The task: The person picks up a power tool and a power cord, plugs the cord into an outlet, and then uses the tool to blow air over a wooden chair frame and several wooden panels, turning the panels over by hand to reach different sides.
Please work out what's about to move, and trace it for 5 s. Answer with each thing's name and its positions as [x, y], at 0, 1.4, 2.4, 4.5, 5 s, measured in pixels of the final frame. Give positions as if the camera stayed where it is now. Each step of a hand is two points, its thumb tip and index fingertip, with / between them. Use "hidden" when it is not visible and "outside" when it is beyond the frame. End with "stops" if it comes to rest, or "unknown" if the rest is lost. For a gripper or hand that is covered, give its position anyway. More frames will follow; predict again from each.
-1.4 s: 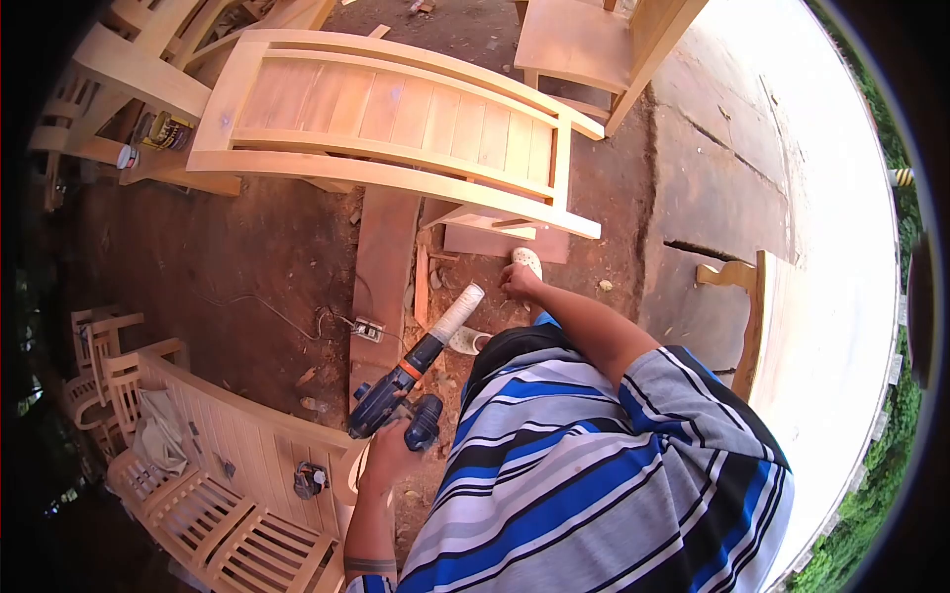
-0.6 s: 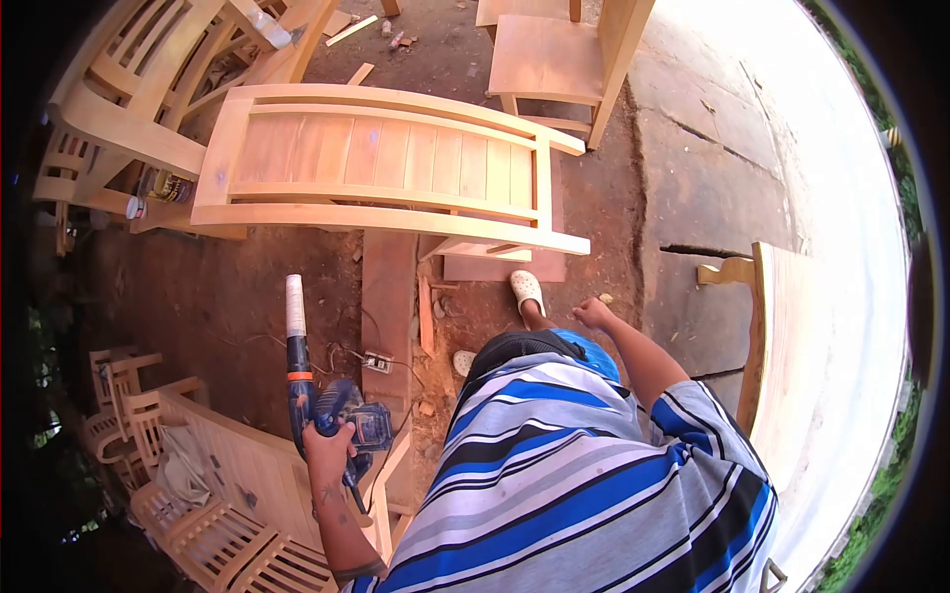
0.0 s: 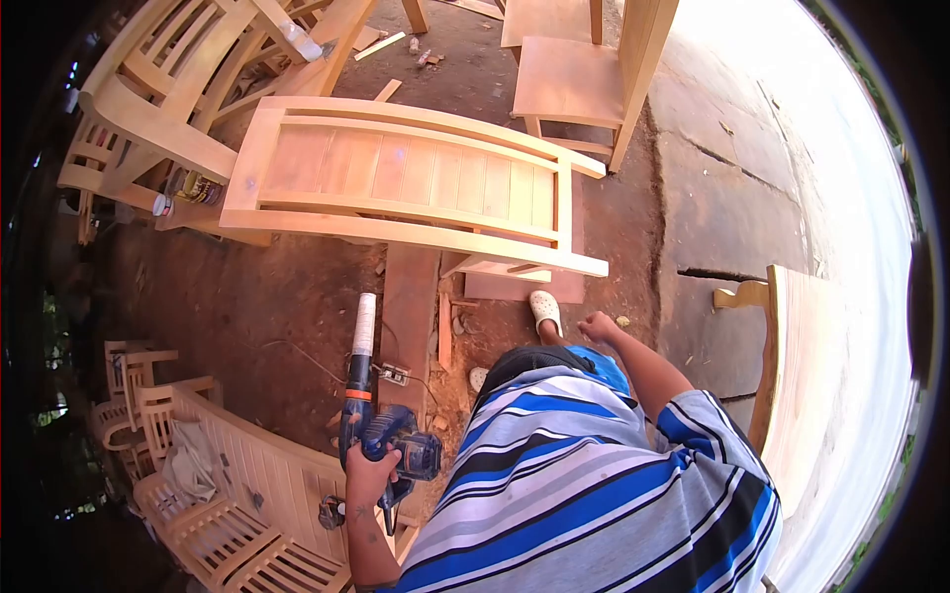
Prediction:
blue electric blower with taped nozzle and power cord: [380, 430] [443, 334] [734, 210] hidden hidden
left hand: [397, 453]/[388, 448] [468, 379]/[454, 369] [745, 228]/[735, 261] unknown
right hand: [577, 323]/[584, 332] [573, 193]/[563, 196] [681, 205]/[673, 207] unknown

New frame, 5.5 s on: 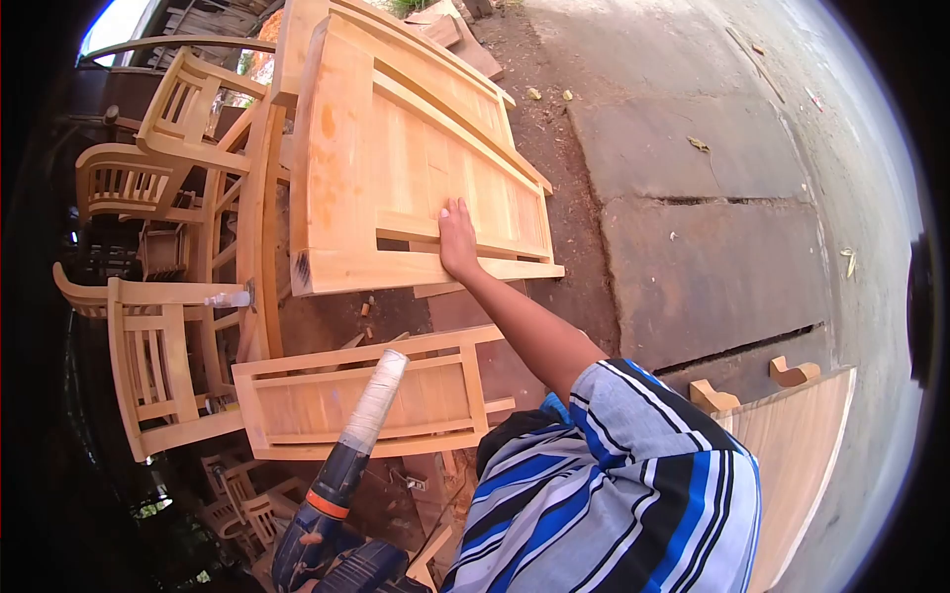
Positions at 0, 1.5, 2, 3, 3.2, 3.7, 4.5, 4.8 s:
blue electric blower with taped nozzle and power cord: [327, 534] [563, 315] [595, 290] [418, 452] [395, 449] [333, 327] [299, 291] [251, 300]
left hand: outside [572, 284]/[577, 306] [572, 258]/[587, 275] [426, 438]/[439, 454] [405, 442]/[420, 455] [347, 318]/[358, 331] [299, 301]/[317, 308] [242, 333]/[262, 332]
right hand: [445, 213]/[454, 200] [710, 404]/[704, 404] [662, 448]/[660, 449] [447, 357]/[447, 349] [360, 380]/[359, 374] [235, 155]/[228, 134] [283, 89]/[271, 61] [286, 41]/[294, 8]

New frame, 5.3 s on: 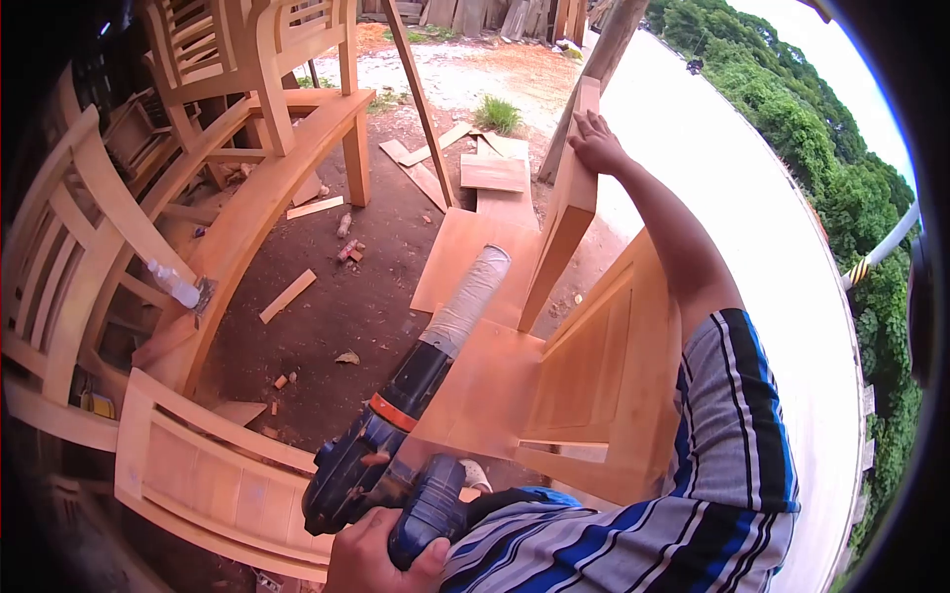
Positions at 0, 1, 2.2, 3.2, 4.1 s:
blue electric blower with taped nozzle and power cord: [378, 452] [361, 577] [405, 482] [418, 473] [428, 474]
left hand: [448, 543]/[416, 532] outside [439, 523]/[423, 515] [441, 519]/[426, 501] [450, 514]/[435, 500]
right hand: [570, 137]/[576, 111] [533, 303]/[532, 290] [553, 284]/[537, 264] [539, 307]/[521, 284] [558, 211]/[558, 194]

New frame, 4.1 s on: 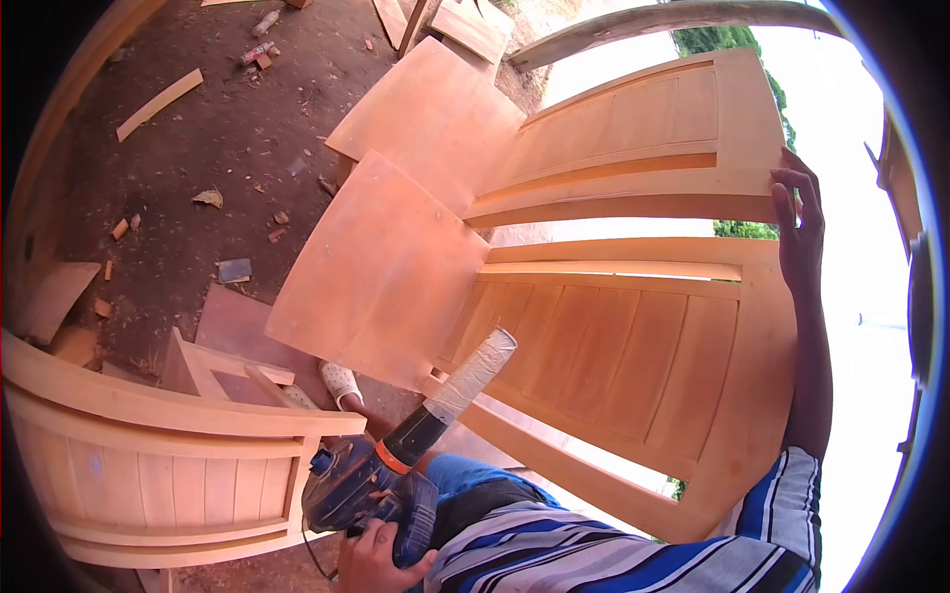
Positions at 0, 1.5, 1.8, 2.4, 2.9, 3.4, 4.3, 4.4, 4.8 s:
blue electric blower with taped nozzle and power cord: [374, 477] [396, 427] [404, 412] [354, 392] [340, 428] [364, 487] outside outside hidden
left hand: [434, 555]/[397, 527] [446, 512]/[410, 474] [451, 493]/[419, 459] [417, 434]/[386, 432] [404, 469]/[375, 465] [427, 530]/[395, 516] outside outside unknown
right hand: [775, 189]/[778, 168] [772, 182]/[772, 152] [773, 184]/[770, 155] [773, 185]/[772, 158] [773, 183]/[771, 152] [772, 182]/[773, 157] [796, 413]/[785, 364] [741, 434]/[727, 393] [527, 392]/[499, 379]

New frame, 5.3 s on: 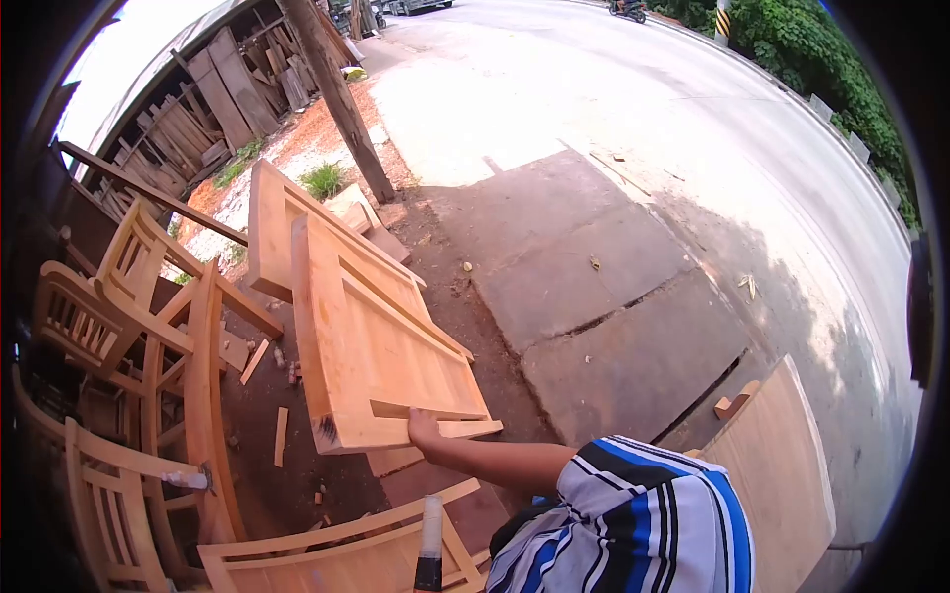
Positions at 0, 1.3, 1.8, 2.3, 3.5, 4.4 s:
right hand: [409, 407]/[420, 413] outside [501, 573]/[504, 566] [516, 549]/[521, 546] outside outside

